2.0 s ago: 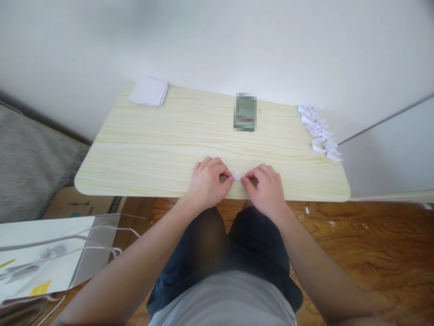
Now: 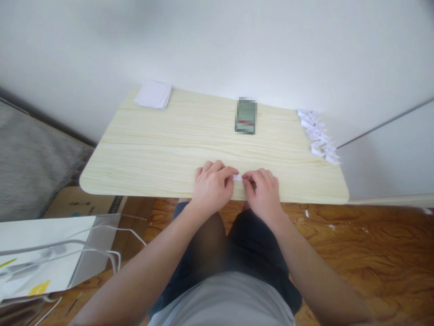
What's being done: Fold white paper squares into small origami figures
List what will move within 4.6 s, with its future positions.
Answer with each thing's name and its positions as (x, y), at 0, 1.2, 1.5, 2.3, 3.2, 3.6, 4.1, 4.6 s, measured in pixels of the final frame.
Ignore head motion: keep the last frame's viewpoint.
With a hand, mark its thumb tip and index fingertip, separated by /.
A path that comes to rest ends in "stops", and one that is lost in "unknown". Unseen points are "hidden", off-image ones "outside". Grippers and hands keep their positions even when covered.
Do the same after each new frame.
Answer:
small white origami boat: (237, 178) (237, 176) (237, 175) (237, 170) (242, 167) (242, 170) (243, 167) (240, 164)
left hand: (231, 176)/(238, 175) (227, 178)/(231, 178) (230, 178)/(232, 176) (233, 171)/(234, 171) (237, 168)/(241, 164) (238, 169)/(243, 167) (240, 168)/(243, 164) (237, 166)/(241, 162)
right hand: (247, 180)/(244, 179) (241, 181)/(238, 173) (241, 178)/(239, 173) (242, 175)/(239, 170) (245, 172)/(242, 167) (246, 171)/(244, 168) (247, 168)/(244, 167) (245, 164)/(245, 164)

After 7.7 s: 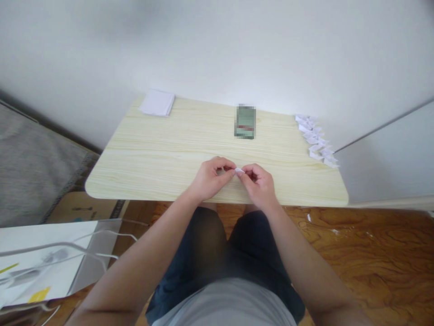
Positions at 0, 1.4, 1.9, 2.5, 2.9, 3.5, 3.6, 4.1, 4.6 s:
left hand: (235, 171)/(237, 171) (235, 174)/(237, 174) (233, 173)/(236, 175) (228, 165)/(230, 164) (228, 165)/(229, 165) (234, 172)/(234, 166) (236, 174)/(236, 169) (237, 174)/(235, 178) (235, 171)/(233, 176)
right hand: (239, 172)/(239, 175) (240, 175)/(239, 175) (240, 174)/(239, 175) (247, 168)/(245, 167) (239, 175)/(235, 173) (240, 172)/(241, 172) (240, 173)/(242, 173) (241, 173)/(243, 172) (240, 175)/(240, 176)

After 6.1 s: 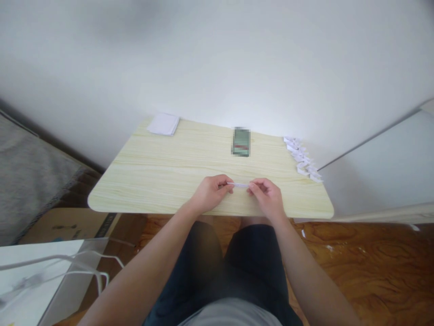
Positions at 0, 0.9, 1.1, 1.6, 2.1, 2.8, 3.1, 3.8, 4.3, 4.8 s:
small white origami boat: (240, 186) (247, 187) (247, 188) (246, 189) (270, 184) (308, 176) (302, 169) (303, 171) (309, 178) (309, 178)
left hand: (232, 185)/(233, 190) (238, 189)/(245, 186) (239, 190)/(246, 186) (243, 188)/(242, 191) (244, 185)/(247, 181) (224, 172)/(226, 169) (201, 158)/(203, 154) (199, 161)/(200, 157) (199, 158)/(201, 156) (168, 131)/(161, 125)
right hand: (250, 184)/(249, 186) (255, 186)/(253, 188) (255, 186)/(253, 188) (255, 188)/(252, 189) (280, 184)/(277, 184) (317, 175)/(315, 175) (303, 174)/(302, 172) (303, 178)/(301, 177) (271, 173)/(270, 172) (210, 163)/(210, 165)

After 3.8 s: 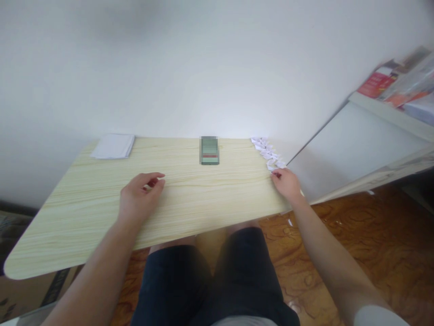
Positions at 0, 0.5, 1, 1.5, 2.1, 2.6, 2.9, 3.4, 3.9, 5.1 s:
white paper square: hidden hidden (116, 146) (120, 147) (124, 142) (185, 169) (185, 171) (184, 170) (185, 169) (179, 168)
white paper square: hidden hidden (116, 146) (120, 147) (124, 141) (184, 169) (184, 170) (183, 168) (183, 168) (118, 144)
left hand: (163, 182)/(164, 177) (163, 178)/(165, 175) (121, 155)/(111, 149) (116, 152)/(113, 154) (123, 142)/(124, 143) (184, 166)/(184, 174) (184, 168)/(184, 174) (184, 169)/(186, 174) (185, 171)/(188, 174) (122, 149)/(120, 151)
right hand: (274, 175)/(272, 174) (243, 177)/(242, 177) (177, 181)/(177, 183) (178, 181)/(178, 183) (175, 172)/(179, 176) (180, 156)/(187, 170) (179, 157)/(187, 170) (179, 159)/(187, 172) (179, 160)/(188, 172) (184, 165)/(189, 171)

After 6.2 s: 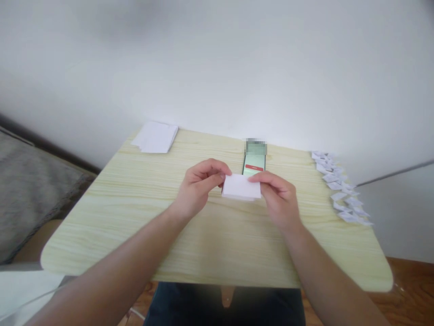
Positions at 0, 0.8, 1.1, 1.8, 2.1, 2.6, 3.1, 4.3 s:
white paper square: (241, 187) (246, 194) (244, 178) (243, 186) (243, 182) (241, 184) (241, 190) (241, 184)
left hand: (228, 176)/(230, 175) (239, 190)/(237, 193) (237, 182)/(235, 181) (236, 179)/(234, 178) (236, 179)/(233, 177) (235, 179)/(234, 180) (235, 186)/(233, 183) (237, 179)/(227, 191)
right hand: (258, 183)/(250, 182) (258, 180)/(256, 170) (262, 176)/(257, 173) (251, 184)/(249, 180) (251, 182)/(249, 179) (249, 184)/(245, 180) (249, 186)/(242, 184) (246, 185)/(248, 193)

